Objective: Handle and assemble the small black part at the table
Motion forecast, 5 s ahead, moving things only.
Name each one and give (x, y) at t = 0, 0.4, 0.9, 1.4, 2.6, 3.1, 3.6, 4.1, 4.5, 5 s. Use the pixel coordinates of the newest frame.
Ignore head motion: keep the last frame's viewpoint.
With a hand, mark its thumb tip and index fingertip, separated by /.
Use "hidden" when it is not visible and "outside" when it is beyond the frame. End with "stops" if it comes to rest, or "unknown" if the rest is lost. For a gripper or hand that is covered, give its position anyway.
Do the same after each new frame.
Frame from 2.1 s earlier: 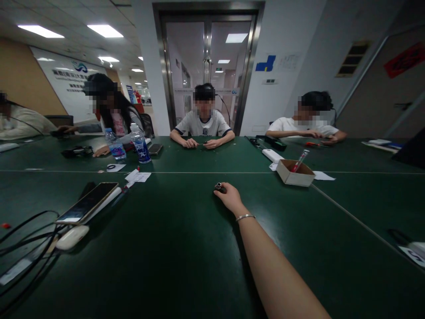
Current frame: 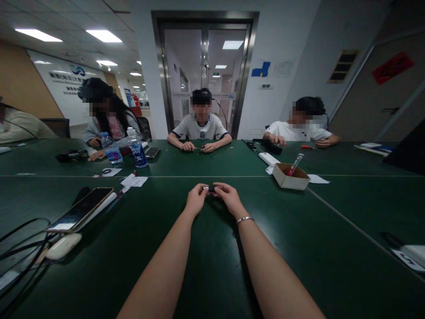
left hand: (207, 189)/(209, 187) (207, 187)/(209, 194) (207, 185)/(206, 199) (206, 185)/(206, 199) (208, 192)/(210, 189) (207, 187)/(207, 197) (205, 186)/(205, 199) (208, 188)/(207, 198) (209, 191)/(209, 191) (206, 188)/(207, 187)

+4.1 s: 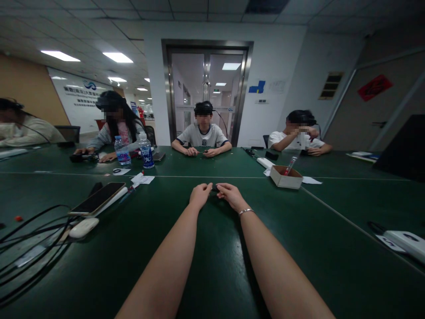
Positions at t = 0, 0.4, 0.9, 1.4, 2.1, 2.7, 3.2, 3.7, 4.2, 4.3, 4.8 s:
left hand: (212, 183)/(210, 193) (212, 186)/(212, 187) stops

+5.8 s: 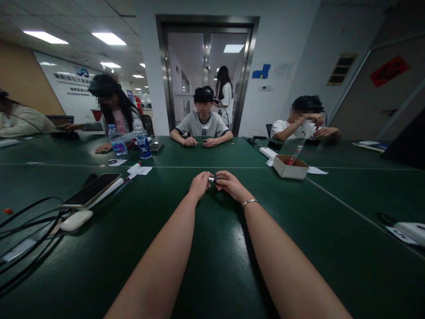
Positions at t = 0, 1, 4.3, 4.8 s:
left hand: (209, 173)/(213, 177) (212, 176)/(213, 176) (216, 182)/(216, 180) (212, 178)/(213, 177)

